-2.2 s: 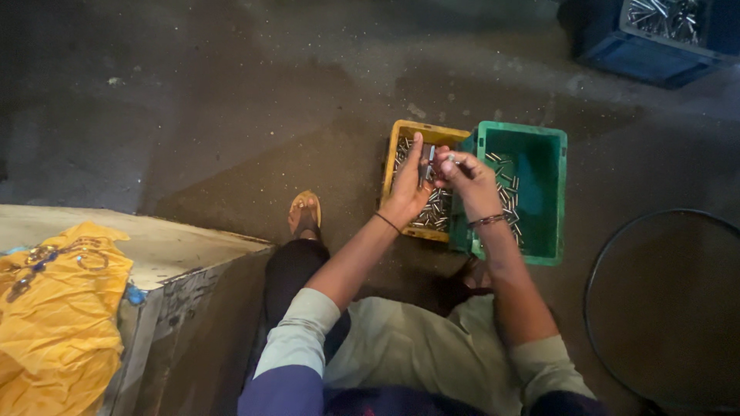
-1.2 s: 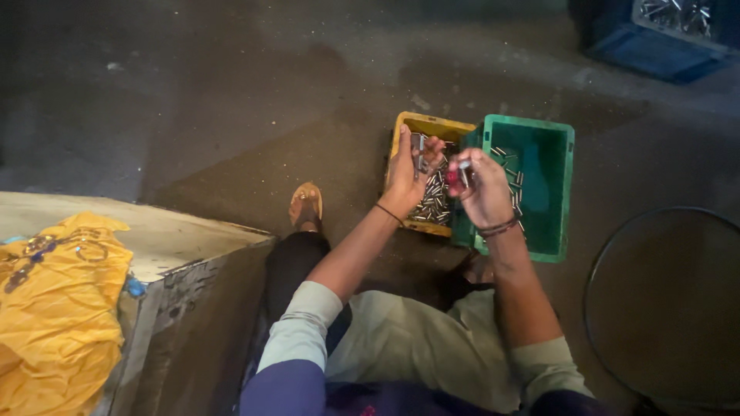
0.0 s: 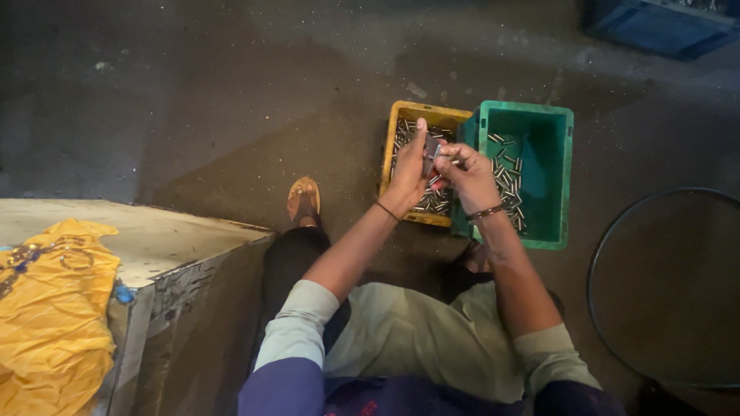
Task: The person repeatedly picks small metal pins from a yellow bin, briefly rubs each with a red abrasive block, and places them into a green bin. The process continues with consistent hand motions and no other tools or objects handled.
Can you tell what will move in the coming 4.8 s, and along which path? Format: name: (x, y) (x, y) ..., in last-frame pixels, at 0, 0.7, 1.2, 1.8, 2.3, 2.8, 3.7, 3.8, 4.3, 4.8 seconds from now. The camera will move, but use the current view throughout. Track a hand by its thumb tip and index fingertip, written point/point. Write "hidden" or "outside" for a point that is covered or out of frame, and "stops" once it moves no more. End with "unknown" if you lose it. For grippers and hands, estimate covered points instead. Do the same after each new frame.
grey metal gauge block: (431, 147) (419, 136) (430, 144) (421, 138) (431, 146) (419, 139) (413, 154) stops
left hand: (417, 123)/(439, 143) (407, 115)/(440, 130) (418, 117)/(447, 138) (406, 118)/(436, 132) (413, 122)/(439, 141) (402, 125)/(422, 141) (404, 135)/(420, 152) stops
right hand: (438, 159)/(436, 156) (437, 161)/(439, 154) (446, 152)/(438, 151) (436, 159)/(432, 160) (440, 156)/(436, 151) (506, 118)/(500, 113) (458, 219)/(473, 182) (454, 222)/(473, 183) (456, 213)/(476, 187) (466, 198)/(473, 178)

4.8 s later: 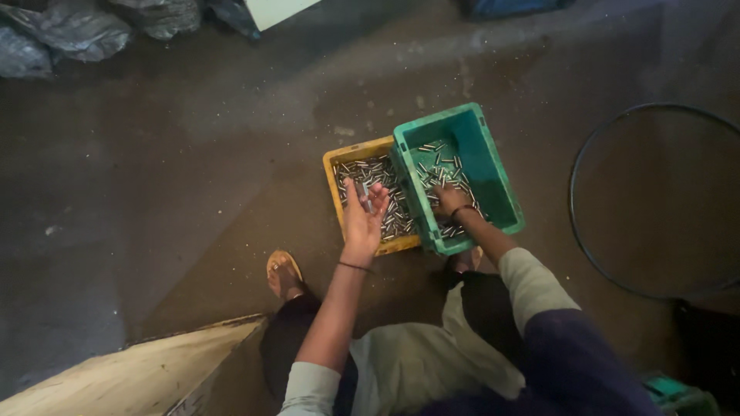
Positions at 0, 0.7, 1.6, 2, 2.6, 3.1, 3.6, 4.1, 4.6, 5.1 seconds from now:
grey metal gauge block: (362, 193) (364, 194) (366, 172) (364, 174) (383, 184) (384, 184) (364, 178) (360, 178) (371, 186) (370, 185)
small red tool: hidden hidden (379, 177) (371, 187) (400, 202) (398, 198) (393, 206) (387, 206) (393, 209) (398, 208)
handful of metal pins: (444, 199) (460, 170) (384, 198) (380, 202) (387, 216) (387, 216) (376, 209) (374, 208) (380, 216) (379, 216)
left hand: (345, 183)/(368, 190) (348, 181)/(370, 189) (357, 178)/(378, 170) (350, 178)/(373, 177) (363, 176)/(387, 187) (362, 175)/(386, 185) (342, 176)/(367, 180) (341, 180)/(368, 188) (346, 176)/(374, 187) (346, 175)/(371, 186)
right hand: (429, 207)/(428, 186) (468, 141)/(456, 145) (393, 169)/(387, 172) (396, 184)/(389, 186) (403, 186)/(397, 180) (404, 185)/(397, 181) (400, 188)/(395, 189) (371, 224)/(378, 199) (395, 194)/(389, 186) (411, 181)/(401, 189)

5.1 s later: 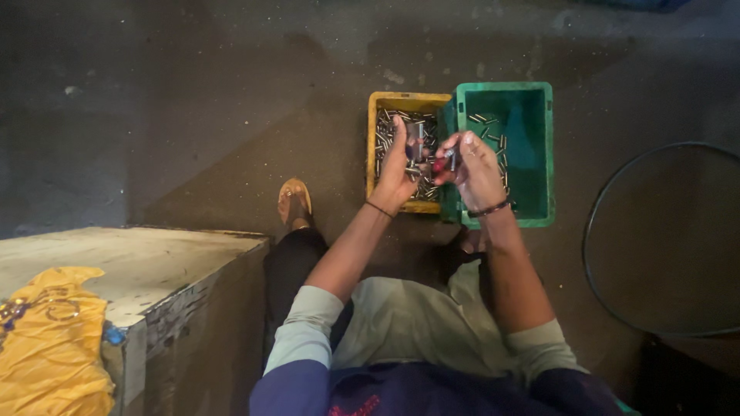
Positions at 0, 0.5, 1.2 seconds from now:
right hand: (462, 142)/(449, 148) (420, 164)/(431, 150) (445, 150)/(442, 141)

